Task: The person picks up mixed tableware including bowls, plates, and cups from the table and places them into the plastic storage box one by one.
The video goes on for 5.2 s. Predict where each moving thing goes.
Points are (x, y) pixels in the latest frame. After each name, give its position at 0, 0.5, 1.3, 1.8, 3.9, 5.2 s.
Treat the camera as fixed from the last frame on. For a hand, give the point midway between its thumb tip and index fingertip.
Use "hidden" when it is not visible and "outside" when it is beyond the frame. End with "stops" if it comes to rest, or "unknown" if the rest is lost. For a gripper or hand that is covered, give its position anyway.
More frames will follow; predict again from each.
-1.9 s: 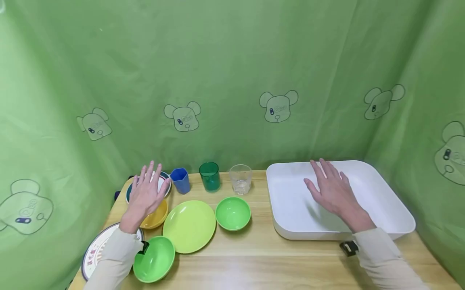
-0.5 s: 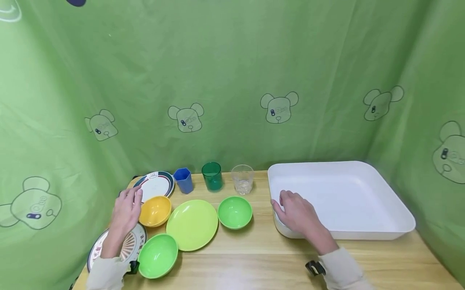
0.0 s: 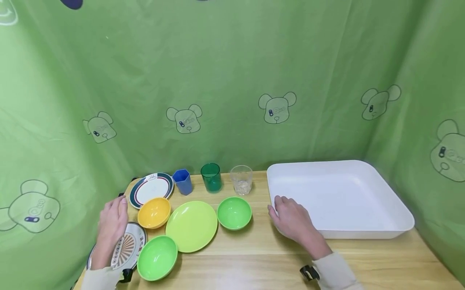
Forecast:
white plate with orange sunburst pattern: (118, 251) (118, 251) (120, 250) (120, 250) (110, 240) (147, 203)
left hand: (136, 197) (122, 213) (121, 229) (114, 237) (95, 232) (132, 202)

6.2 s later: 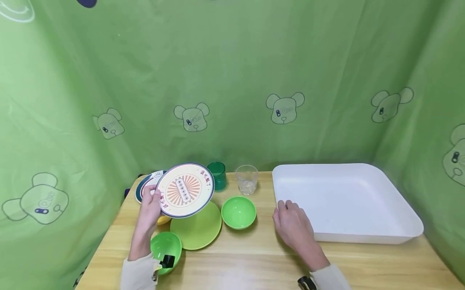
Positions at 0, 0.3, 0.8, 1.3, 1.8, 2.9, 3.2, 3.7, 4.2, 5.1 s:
white plate with orange sunburst pattern: (185, 190) (190, 189) (205, 186) (214, 185) (224, 184) (236, 188) (241, 189) (246, 192) (247, 192) (260, 188)
left hand: (170, 187) (177, 185) (191, 182) (201, 181) (210, 179) (222, 181) (226, 181) (231, 182) (232, 184) (233, 186)
right hand: (290, 211) (290, 211) (289, 211) (289, 211) (289, 211) (282, 185) (279, 180) (281, 182) (282, 183) (295, 178)

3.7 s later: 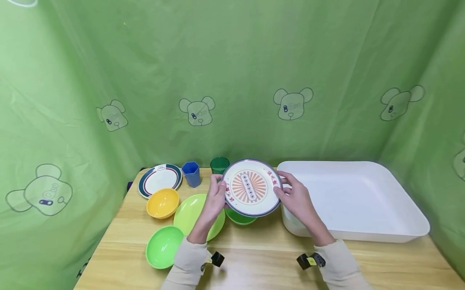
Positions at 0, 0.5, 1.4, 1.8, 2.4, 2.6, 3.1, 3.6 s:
white plate with orange sunburst pattern: (251, 188) (252, 188) (265, 184) (279, 180) (299, 182) (303, 183) (313, 186) (320, 185)
left hand: (236, 178) (237, 180) (238, 182) (225, 183) (207, 182) (205, 183) (205, 184) (210, 185)
right hand: (287, 179) (287, 180) (301, 175) (315, 172) (334, 174) (339, 175) (349, 179) (358, 179)

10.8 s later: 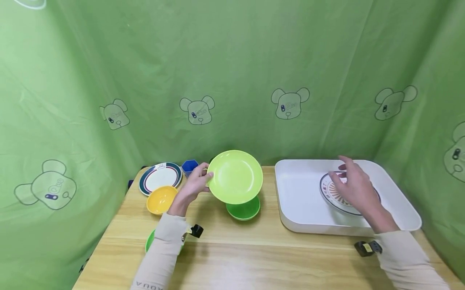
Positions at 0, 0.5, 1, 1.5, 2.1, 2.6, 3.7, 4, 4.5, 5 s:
lime green plate: (235, 176) (238, 175) (245, 172) (248, 170) (256, 171) (263, 173) (265, 176) (265, 175) (270, 174) (274, 174)
left hand: (226, 171) (228, 171) (233, 171) (237, 170) (245, 171) (251, 172) (254, 175) (254, 175) (250, 174) (240, 172)
right hand: (345, 163) (333, 162) (322, 159) (312, 158) (302, 159) (298, 161) (299, 169) (299, 168) (304, 167) (308, 167)

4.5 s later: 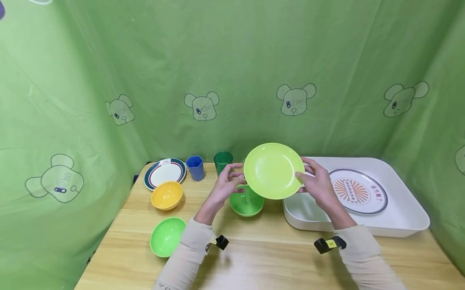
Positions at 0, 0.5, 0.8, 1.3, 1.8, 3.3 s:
lime green plate: (274, 171) (278, 171) (284, 170) (295, 169) (306, 168) (345, 177)
left hand: (254, 171) (244, 168) (235, 167) (222, 165) (211, 168) (181, 159)
right hand: (309, 164) (314, 164) (319, 163) (330, 163) (340, 163) (381, 175)

